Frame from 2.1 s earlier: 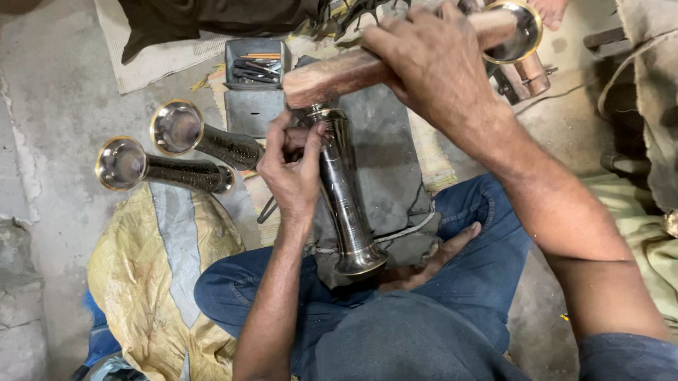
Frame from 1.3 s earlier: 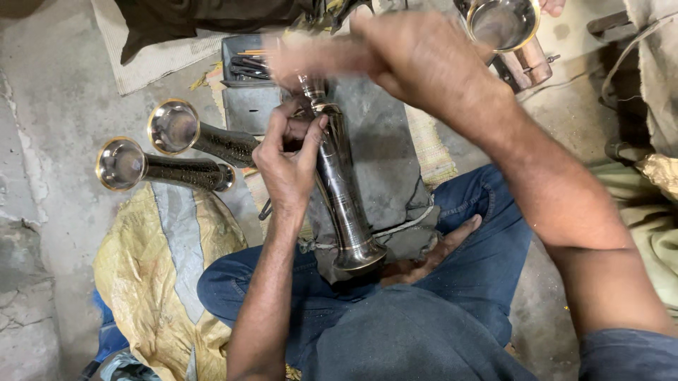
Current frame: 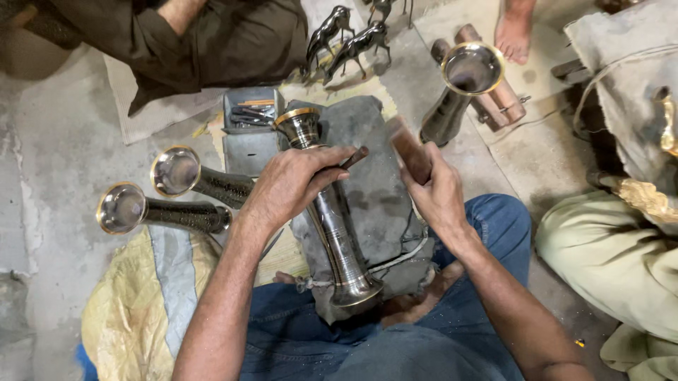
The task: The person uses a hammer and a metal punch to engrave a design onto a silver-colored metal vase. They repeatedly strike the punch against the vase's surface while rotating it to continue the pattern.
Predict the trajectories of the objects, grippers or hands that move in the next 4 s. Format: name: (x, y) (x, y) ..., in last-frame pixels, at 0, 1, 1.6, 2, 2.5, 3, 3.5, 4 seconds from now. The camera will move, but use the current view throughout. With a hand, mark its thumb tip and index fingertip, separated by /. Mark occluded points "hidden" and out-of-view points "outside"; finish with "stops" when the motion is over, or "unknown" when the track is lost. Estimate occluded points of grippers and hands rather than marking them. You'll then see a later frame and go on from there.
wooden block hammer: (415, 159) (412, 122) (396, 128) (370, 103) (313, 95) (350, 107) (463, 129) (351, 111)
metal engraving punch: (352, 160) (333, 143) (328, 148) (302, 148) (282, 153) (249, 178) (203, 216) (297, 150)
left hand: (345, 176)/(350, 150) (334, 165)/(332, 136) (332, 163)/(330, 138) (315, 157)/(302, 132) (298, 160)/(281, 148) (257, 171)/(254, 159) (196, 211)/(205, 197) (309, 155)/(291, 140)
right hand: (406, 171)/(424, 160) (395, 140)/(412, 125) (400, 140)/(404, 106) (371, 107)/(360, 88) (318, 105)/(301, 82) (351, 128)/(345, 93) (441, 142)/(444, 110) (355, 133)/(341, 96)

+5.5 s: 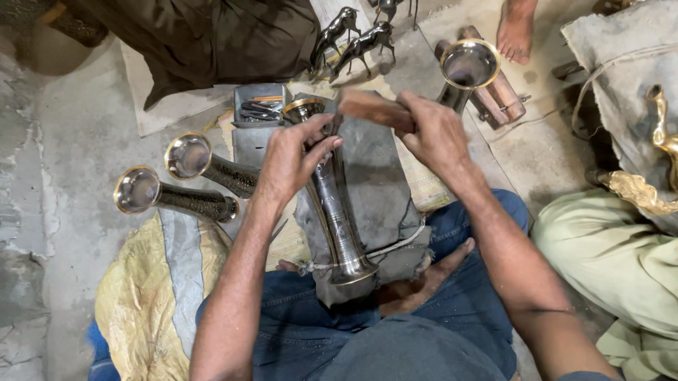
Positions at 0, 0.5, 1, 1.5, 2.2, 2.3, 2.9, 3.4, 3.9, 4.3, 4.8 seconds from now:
wooden block hammer: (392, 114) (409, 142) (405, 142) (399, 116) (398, 127) (391, 117) (364, 91) (319, 81) (319, 98) (337, 119) (352, 125)
metal engraving punch: (331, 129) (352, 136) (335, 136) (331, 127) (334, 135) (331, 131) (307, 131) (282, 136) (278, 147) (268, 168) (300, 179)
left hand: (339, 143)/(332, 114) (352, 156)/(354, 131) (341, 153)/(344, 126) (330, 147)/(331, 117) (331, 154)/(335, 129) (330, 150)/(332, 123) (313, 141)/(305, 119) (298, 143)/(287, 131) (291, 150)/(281, 146) (276, 166)/(269, 162) (314, 181)/(300, 175)
right hand: (399, 127)/(400, 96) (398, 148)/(408, 142) (401, 155)/(416, 139) (394, 130)/(407, 107) (401, 141)/(403, 124) (396, 128)/(407, 110) (364, 96)/(363, 80) (316, 83)/(309, 64) (310, 94)/(297, 79) (313, 155)/(308, 92) (359, 147)/(343, 111)

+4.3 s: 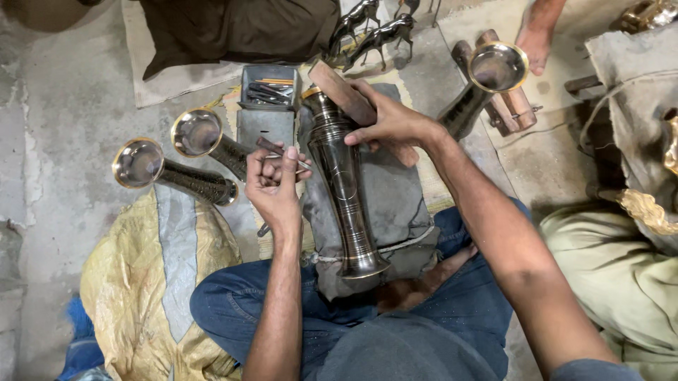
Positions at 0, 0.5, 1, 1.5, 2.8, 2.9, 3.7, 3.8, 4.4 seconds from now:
wooden block hammer: (358, 109) (372, 117) (372, 111) (381, 111) (419, 123) (406, 129) (360, 117) (362, 113) (360, 108)
metal engraving punch: (281, 152) (313, 167) (317, 168) (331, 156) (350, 153) (335, 157) (315, 170) (313, 170) (310, 167)
left hand: (290, 151)/(282, 147) (328, 171)/(314, 163) (330, 170)/(310, 162) (344, 164)/(335, 143) (356, 171)/(353, 143) (347, 168)/(339, 145) (327, 166)/(314, 167) (326, 165)/(313, 165) (325, 168)/(311, 171)
right hand: (332, 144)/(329, 78) (377, 140)/(366, 101) (365, 107)/(350, 87) (390, 132)/(395, 107) (413, 149)/(427, 116) (413, 139)/(410, 112) (359, 119)/(344, 99) (359, 111)/(349, 93) (354, 102)/(338, 86)

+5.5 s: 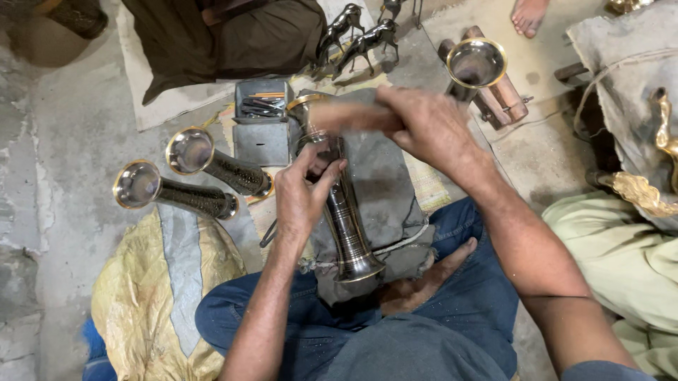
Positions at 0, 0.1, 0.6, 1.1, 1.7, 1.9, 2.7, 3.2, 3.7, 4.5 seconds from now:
wooden block hammer: (381, 116) (385, 117) (418, 147) (417, 166) (417, 150) (441, 136) (399, 115) (351, 100) (366, 114) (363, 111)
metal engraving punch: (320, 164) (327, 160) (364, 156) (368, 165) (355, 155) (360, 161) (326, 157) (308, 164) (312, 165) (311, 173)
left hand: (341, 166)/(327, 150) (345, 166)/(335, 147) (362, 173)/(362, 148) (363, 181)/(368, 158) (352, 177)/(354, 150) (354, 178)/(359, 155) (335, 167)/(330, 143) (323, 170)/(310, 151) (323, 169)/(311, 157) (322, 176)/(309, 162)
right hand: (389, 129)/(385, 103) (397, 137)/(394, 108) (405, 161)/(409, 146) (412, 170)/(421, 159) (407, 157)/(418, 141) (411, 147)/(425, 142) (397, 131)/(411, 111) (362, 118)/(353, 94) (366, 120)/(356, 100) (353, 112)/(340, 95)

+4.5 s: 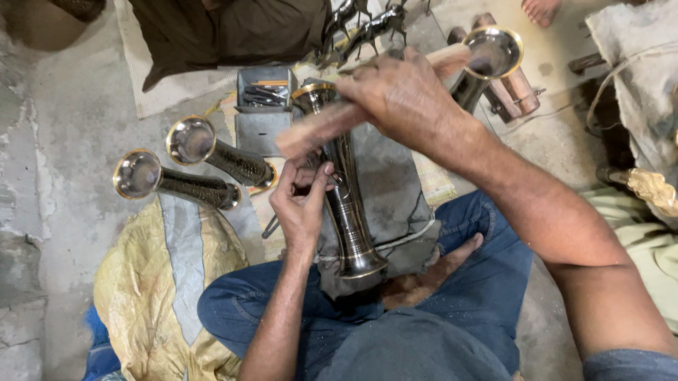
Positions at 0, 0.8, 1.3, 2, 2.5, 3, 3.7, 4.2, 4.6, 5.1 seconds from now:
wooden block hammer: (371, 102) (383, 117) (400, 140) (425, 178) (432, 165) (416, 143) (413, 165) (374, 111) (326, 104) (327, 101)
metal engraving punch: (316, 165) (328, 159) (341, 158) (372, 181) (343, 157) (346, 161) (355, 173) (330, 160) (306, 160) (297, 181)
left hand: (327, 168)/(313, 154) (335, 168)/(324, 149) (352, 174)/(345, 147) (360, 194)/(373, 172) (347, 176)/(349, 150) (347, 179)/(349, 151) (351, 188)/(358, 164) (334, 172)/(328, 150) (318, 167)/(309, 151) (310, 181)/(296, 176)
right hand: (360, 102)/(347, 85) (389, 131)/(391, 105) (413, 150)/(415, 132) (427, 176)/(430, 159) (427, 166)/(437, 149) (412, 149)/(420, 132) (422, 157)/(421, 145) (382, 130)/(378, 90) (332, 114)/(320, 90) (321, 120)/(312, 107)

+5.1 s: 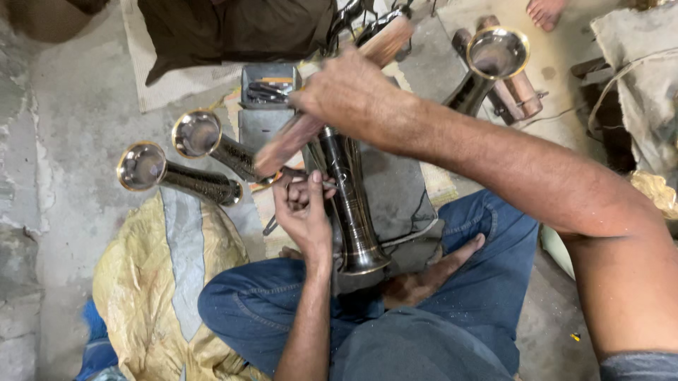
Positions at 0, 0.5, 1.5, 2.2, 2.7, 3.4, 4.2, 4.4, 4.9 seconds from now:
wooden block hammer: (334, 97) (342, 105) (389, 99) (410, 108) (430, 160) (458, 162) (416, 143) (413, 140) (418, 155)
metal engraving punch: (302, 177) (299, 170) (317, 170) (341, 151) (374, 152) (385, 169) (340, 140) (347, 147) (361, 164)
left hand: (315, 177)/(300, 171) (320, 170)/(305, 165) (331, 165)/(319, 170) (359, 160)/(349, 139) (373, 169)/(371, 145) (375, 185)/(385, 164) (346, 159)/(347, 136) (349, 167)/(353, 140) (357, 180)/(366, 156)
right hand: (327, 116)/(319, 103) (329, 111)/(313, 89) (372, 100)/(360, 90) (412, 134)/(416, 115) (413, 159)/(425, 141) (434, 157)/(445, 159) (417, 157)/(422, 132) (412, 157)/(418, 131) (427, 156)/(429, 140)

